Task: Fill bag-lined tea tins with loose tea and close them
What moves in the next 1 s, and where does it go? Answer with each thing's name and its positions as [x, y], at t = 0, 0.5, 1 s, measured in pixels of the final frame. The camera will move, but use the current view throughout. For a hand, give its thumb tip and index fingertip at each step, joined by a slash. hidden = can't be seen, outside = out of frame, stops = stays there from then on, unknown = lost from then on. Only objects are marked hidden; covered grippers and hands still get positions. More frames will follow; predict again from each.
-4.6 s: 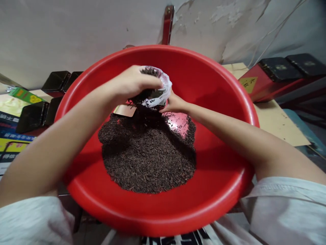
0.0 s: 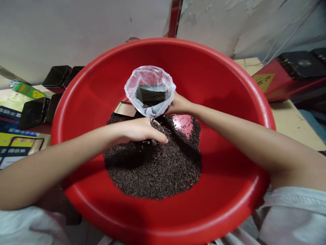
left hand: [166, 142]/[162, 139] [162, 74]/[157, 70] [172, 154]/[170, 139]

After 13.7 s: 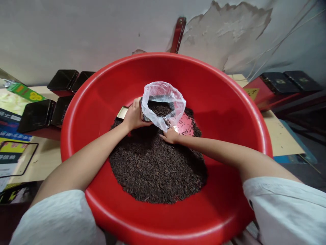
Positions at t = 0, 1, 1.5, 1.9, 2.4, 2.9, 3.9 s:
right hand: [159, 138]/[159, 128] [163, 150]/[159, 143] [156, 84]/[152, 78] [159, 98]/[152, 89] [146, 141]/[152, 131] [132, 162]/[136, 148] [153, 85]/[155, 80]

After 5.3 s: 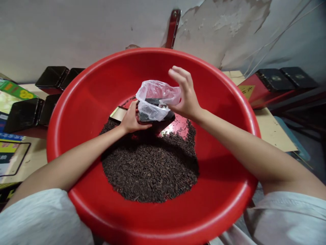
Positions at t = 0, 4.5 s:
right hand: [159, 103]/[160, 79] [142, 106]/[141, 100]

